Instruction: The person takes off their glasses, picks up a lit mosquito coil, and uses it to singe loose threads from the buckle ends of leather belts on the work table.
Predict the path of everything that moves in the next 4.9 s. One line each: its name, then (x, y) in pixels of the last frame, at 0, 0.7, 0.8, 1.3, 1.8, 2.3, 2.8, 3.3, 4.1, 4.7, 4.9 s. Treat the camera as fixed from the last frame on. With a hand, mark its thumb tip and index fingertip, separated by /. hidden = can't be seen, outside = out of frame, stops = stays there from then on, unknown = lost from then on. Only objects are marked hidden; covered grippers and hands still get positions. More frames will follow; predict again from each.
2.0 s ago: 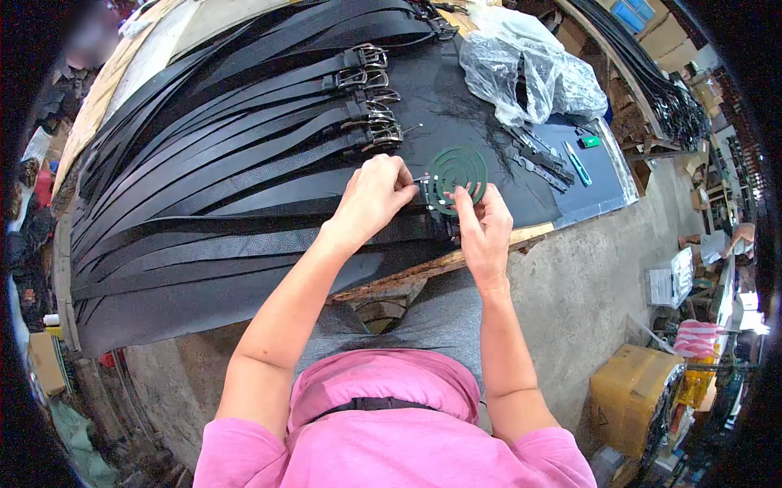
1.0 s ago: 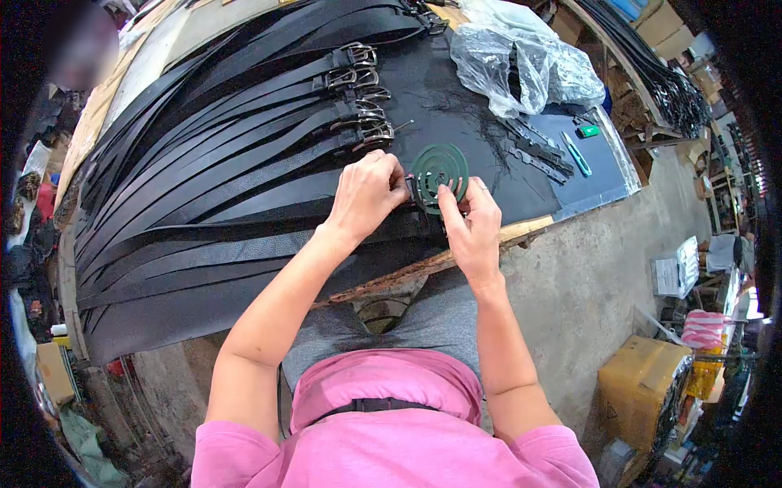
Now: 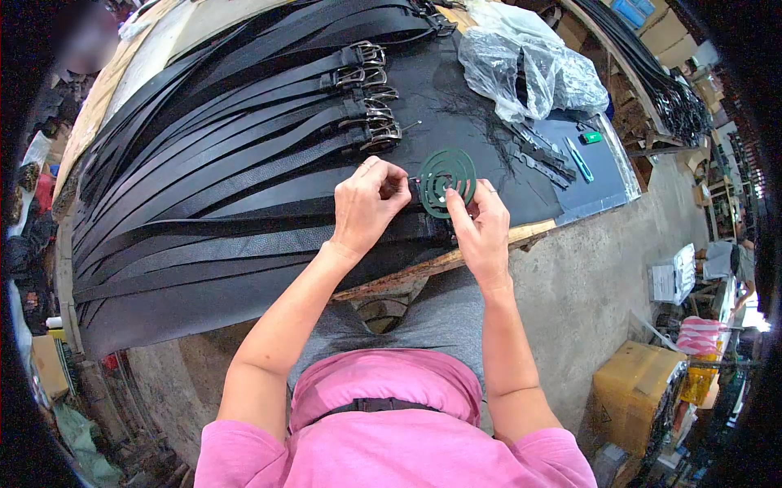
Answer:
green mosquito coil: (447, 182) (432, 198) (432, 198) (433, 205) (467, 167) (509, 123) (575, 132) (462, 156) (459, 149) (439, 161) (435, 155)
black leather belt with buckle: (238, 221) (231, 225) (231, 227) (230, 227) (213, 212) (197, 229) (259, 196) (257, 245) (223, 254) stops
left hand: (405, 181)/(397, 179) (387, 192)/(384, 188) (386, 192)/(383, 189) (384, 189)/(381, 185) (402, 193)/(402, 181) (375, 206)/(366, 155) (51, 262)/(48, 241) (62, 290)/(58, 266) (118, 264)/(105, 270) (125, 260)/(119, 252) (125, 257)/(120, 260)
right hand: (454, 193)/(454, 194) (441, 211)/(442, 202) (441, 212)/(441, 202) (440, 216)/(440, 205) (487, 177)/(480, 170) (531, 149)/(516, 149) (578, 157)/(565, 151) (487, 160)/(463, 160) (475, 172)/(464, 162) (446, 182)/(444, 172) (442, 176)/(438, 169)

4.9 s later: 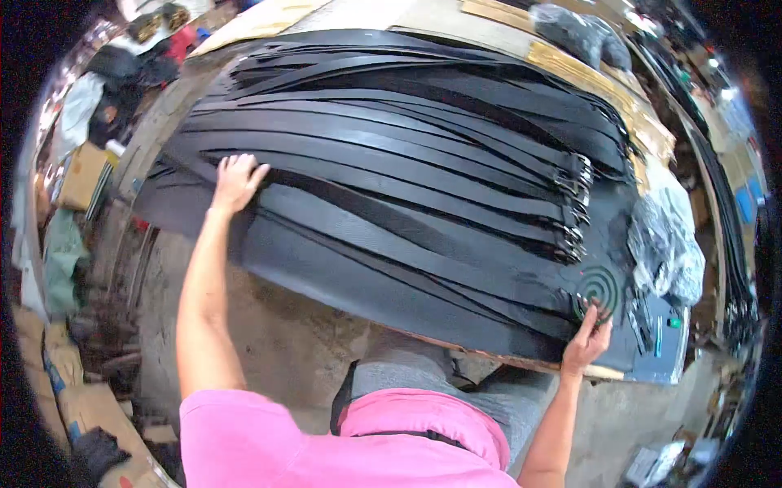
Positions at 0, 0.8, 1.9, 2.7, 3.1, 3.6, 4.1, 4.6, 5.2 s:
green mosquito coil: (598, 292) (645, 354) (655, 381) (612, 249) (595, 241) (594, 240) (598, 252) (592, 260) (590, 261)
left hand: (265, 168)/(255, 165) (557, 220)/(560, 198) (576, 225)/(568, 215) (572, 217)/(566, 218) (569, 219)/(564, 219) (569, 219)/(564, 220) (565, 213)/(559, 215) stops
right hand: (593, 309)/(592, 302) (654, 363)/(646, 353) (652, 393)/(647, 390) (607, 257)/(604, 255) (593, 253)/(593, 250) (591, 250)/(593, 251) (596, 261)/(596, 261) (590, 270)/(591, 267) (589, 270)/(590, 266)

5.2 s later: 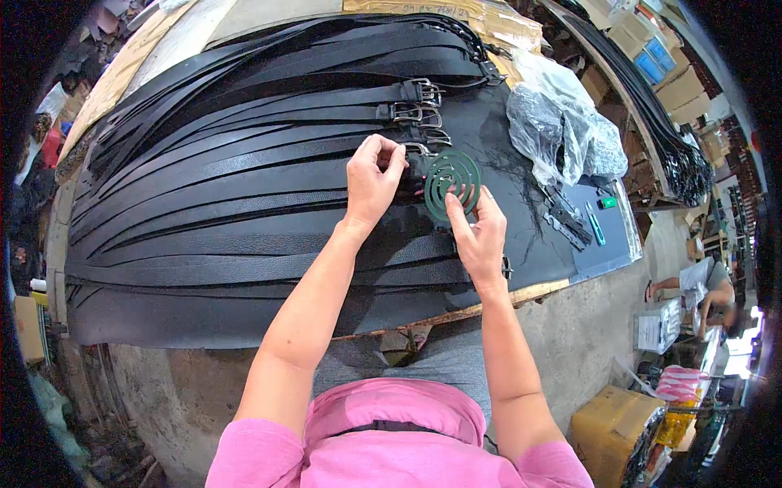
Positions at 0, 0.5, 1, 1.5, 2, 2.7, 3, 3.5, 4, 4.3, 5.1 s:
green mosquito coil: (452, 187) (455, 184) (454, 185) (457, 187) (459, 165) (421, 163) (419, 164) (433, 161) (470, 176) (447, 178) (426, 178)
black leather belt with buckle: (238, 179) (234, 184) (234, 184) (233, 184) (228, 184) (220, 190) stops
left hand: (402, 146)/(398, 153) (352, 127)/(349, 134) (371, 171)/(370, 164) (404, 169)/(404, 158) (391, 154)/(386, 152) (387, 156)/(383, 157) (388, 159)/(382, 157) (386, 181)/(385, 164) (402, 179)/(403, 170) (392, 174)/(390, 169) (391, 174)/(388, 168)
right hand: (455, 198)/(455, 193) (455, 197)/(455, 193) (455, 198)/(456, 195) (459, 198)/(459, 196) (457, 178)/(459, 176) (419, 177)/(428, 175) (417, 177)/(428, 176) (432, 174)/(440, 171) (466, 189)/(467, 185) (446, 192)/(449, 187) (428, 192)/(432, 184)

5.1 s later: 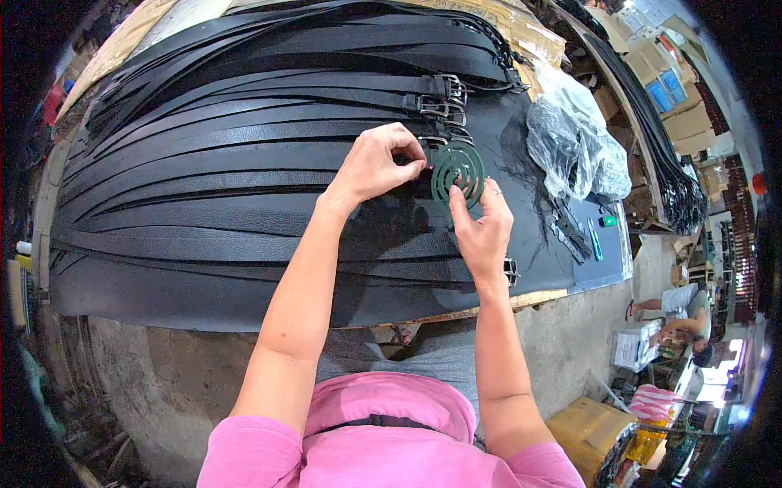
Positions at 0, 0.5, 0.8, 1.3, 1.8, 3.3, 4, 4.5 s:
green mosquito coil: (457, 176) (508, 176) (507, 182) (519, 173) (478, 162) (463, 161) (506, 177) (486, 183)
black leather belt with buckle: (240, 161) (256, 146) (262, 140) (256, 137) (252, 139) (252, 140) (263, 139) (265, 139)
left hand: (418, 166)/(416, 159) (422, 174)/(429, 154) (425, 166)/(431, 152) (429, 149)/(426, 141) (428, 147)/(424, 144) (432, 138)/(424, 135) (437, 175)/(449, 160) (441, 170)/(439, 163)
right hand: (457, 190)/(462, 183) (502, 191)/(506, 188) (504, 196)/(507, 192) (510, 189)/(508, 181) (478, 173)/(471, 165) (464, 172)/(461, 172) (504, 186)/(497, 181) (483, 195)/(481, 190)

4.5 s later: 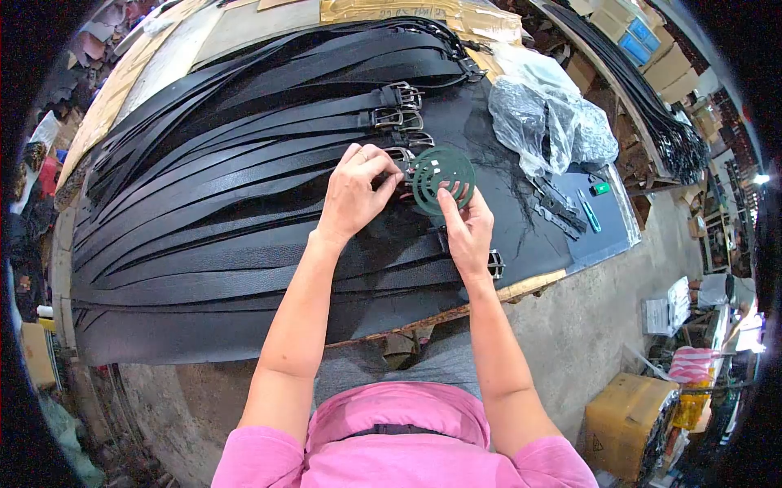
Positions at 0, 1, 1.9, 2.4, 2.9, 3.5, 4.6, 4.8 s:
green mosquito coil: (442, 181) (444, 173) (437, 178) (433, 184) (430, 183) (443, 175) (420, 180) (419, 182)
left hand: (395, 178)/(391, 172) (379, 154)/(378, 142) (388, 183)/(387, 162) (387, 184)/(386, 166) (387, 185)/(386, 167) (394, 180)/(390, 157) (378, 169)/(372, 164) (378, 168)/(372, 164)
right hand: (442, 193)/(440, 188) (445, 186)/(444, 182) (439, 194)/(441, 186) (434, 198)/(438, 189) (433, 199)/(436, 189) (443, 188)/(445, 182) (422, 193)/(423, 185) (421, 195)/(421, 185)

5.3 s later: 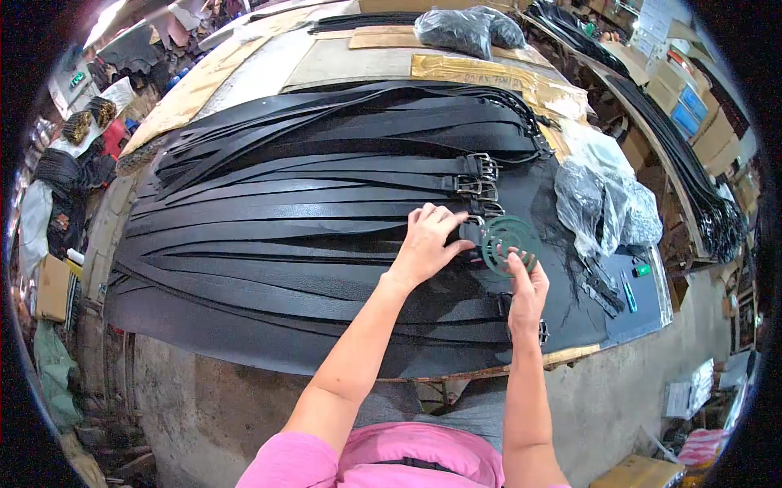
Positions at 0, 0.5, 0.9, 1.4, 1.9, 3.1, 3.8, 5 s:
green mosquito coil: (510, 246) (550, 247) (538, 251) (531, 257) (526, 257) (581, 294) (570, 299) (580, 319)
black leather belt with buckle: (283, 226) (311, 227) (319, 236) (317, 238) (317, 242) (349, 294) (339, 333) (356, 326)
left hand: (468, 246)/(464, 215) (463, 248)/(467, 233) (468, 250)/(481, 234) (473, 251)/(481, 234) (468, 251)/(480, 235) (73, 221)/(74, 211) (75, 227)/(73, 212) (432, 263)/(433, 250)
right hand: (513, 256)/(509, 247) (559, 263)/(545, 246) (540, 265)/(536, 253) (527, 272)/(530, 257) (527, 272)/(528, 257) (591, 306)/(577, 306) (581, 309)/(568, 300) (592, 324)/(584, 319)

